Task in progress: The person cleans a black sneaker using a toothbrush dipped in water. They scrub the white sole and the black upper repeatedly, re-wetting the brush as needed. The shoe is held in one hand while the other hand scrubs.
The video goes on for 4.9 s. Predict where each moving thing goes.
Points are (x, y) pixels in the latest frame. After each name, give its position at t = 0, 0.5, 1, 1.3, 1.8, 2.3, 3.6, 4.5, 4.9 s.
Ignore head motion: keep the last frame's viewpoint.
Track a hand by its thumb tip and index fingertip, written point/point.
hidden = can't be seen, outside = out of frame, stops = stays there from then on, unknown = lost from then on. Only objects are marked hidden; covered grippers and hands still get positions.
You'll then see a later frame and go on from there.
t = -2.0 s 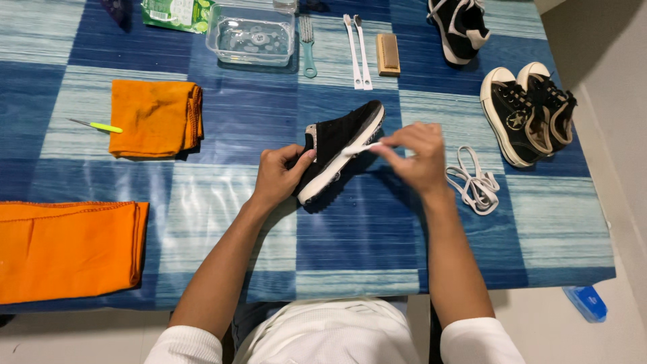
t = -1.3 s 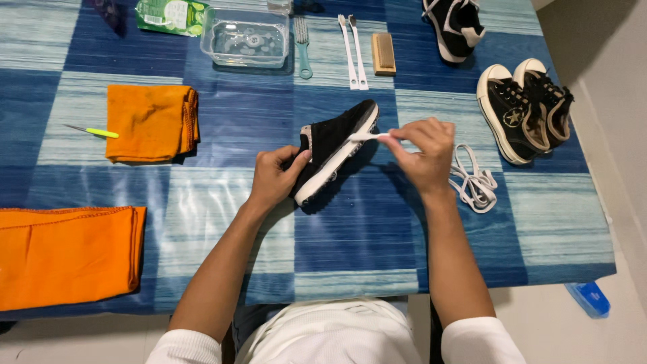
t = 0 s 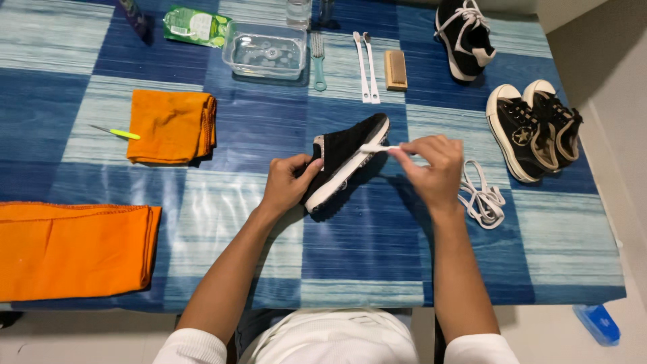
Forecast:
white toothbrush: (387, 149) (393, 144) (319, 51) (304, 55) (311, 55) (317, 56) (337, 55) (378, 141) (392, 144)
left hand: (319, 162)/(318, 171) (320, 161)/(318, 171) (321, 165)/(317, 171) (322, 167)/(318, 172) (321, 165)/(317, 169) (320, 163)/(317, 171) (317, 158)/(318, 166) (299, 144)/(305, 159) (320, 158)/(318, 173)
right hand: (387, 155)/(394, 153) (396, 145)/(402, 144) (340, 57)/(329, 43) (321, 59)/(309, 57) (325, 57)/(317, 56) (336, 64)/(323, 59) (356, 66)/(346, 57) (388, 145)/(386, 140) (397, 140)/(402, 139)

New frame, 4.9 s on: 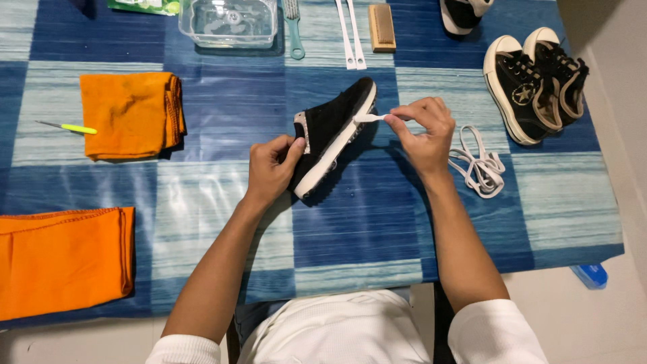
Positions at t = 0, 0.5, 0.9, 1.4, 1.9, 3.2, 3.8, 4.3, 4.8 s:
black sneaker without laces: (332, 132) (334, 137) (333, 137) (333, 139) (329, 140) (336, 144) stops
white toothbrush: (380, 118) (387, 119) (379, 116) (372, 126) (358, 137) (388, 110) (395, 104) (377, 134) (391, 117)
left hand: (302, 140)/(301, 156) (308, 146)/(303, 161) (306, 146)/(305, 158) (308, 149)/(308, 156) (306, 149)/(306, 154) (309, 156)/(307, 161) (311, 159)/(306, 162) (312, 162)/(307, 163) (314, 164)/(308, 166)
right hand: (385, 113)/(390, 111) (384, 119)/(398, 122) (374, 119)/(389, 119) (370, 123)/(386, 125) (361, 128)/(375, 127) (390, 112)/(397, 113) (393, 109)/(398, 111) (385, 126)/(390, 126) (394, 122)/(399, 121)

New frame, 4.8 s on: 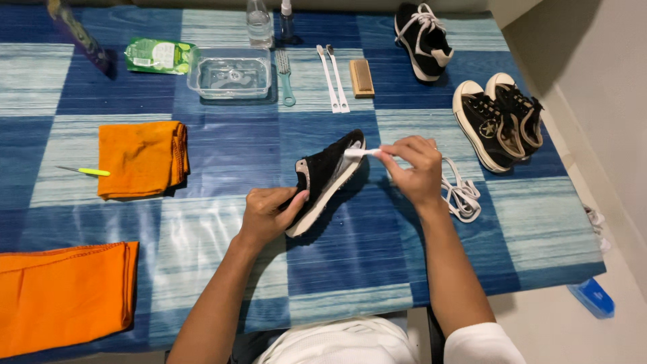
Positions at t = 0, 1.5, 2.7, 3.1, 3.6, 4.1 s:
white toothbrush: (371, 153) (381, 135) (364, 160) (371, 152) (377, 148) (373, 146)
right hand: (374, 157)/(378, 156) (379, 141)/(382, 142) (369, 154)/(373, 154) (376, 150)/(379, 152) stops

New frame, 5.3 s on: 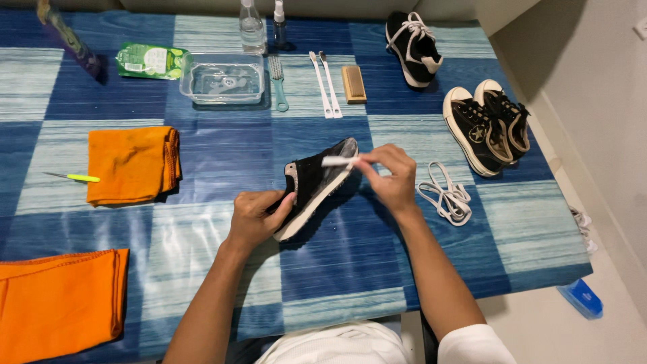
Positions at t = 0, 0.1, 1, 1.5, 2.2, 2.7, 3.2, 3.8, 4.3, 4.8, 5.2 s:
black sneaker without laces: (316, 185) (316, 184) (319, 186) (319, 187) (321, 188) (321, 187) (317, 187) (310, 188) (311, 183) (298, 179) (298, 179)
white toothbrush: (350, 161) (356, 152) (357, 161) (358, 164) (360, 162) (364, 159) (363, 104) (267, 71) (274, 71) (259, 78) (261, 79)
left hand: (292, 198)/(287, 201) (293, 198)/(287, 201) (295, 202)/(289, 203) (295, 202)/(289, 205) (298, 203)/(293, 204) (297, 204)/(292, 203) (294, 200)/(289, 199) (287, 198)/(284, 196) (286, 195)/(284, 194) (204, 120)/(206, 127) (185, 90)/(181, 82)
right hand: (350, 163)/(356, 162) (356, 155)/(361, 153) (358, 164)/(363, 163) (361, 163)/(365, 162) (365, 159)/(368, 158) (367, 159)/(372, 158) (372, 114)/(370, 104) (284, 74)/(273, 70) (281, 77)/(278, 70) (260, 84)/(270, 89) (263, 88)/(271, 94)

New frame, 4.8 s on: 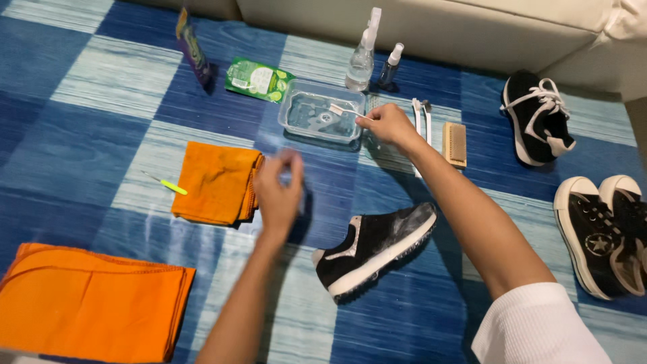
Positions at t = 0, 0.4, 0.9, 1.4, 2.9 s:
white toothbrush: (355, 114) (357, 115) (376, 127) (395, 148) (400, 150)
clear plastic water container: (322, 113) (323, 113) (339, 127) (358, 146) (367, 160)
teal scrub brush: (372, 109) (372, 109) (377, 115) (384, 119) (382, 117)
left hand: (297, 159)/(297, 165) (281, 112)/(279, 104) (294, 130)/(295, 122) (310, 150)/(310, 140) (239, 171)/(235, 160)
right hand: (355, 122)/(362, 126) (357, 125)/(363, 132) (379, 139)/(380, 144) (397, 158)/(398, 164) (417, 154)/(409, 156)

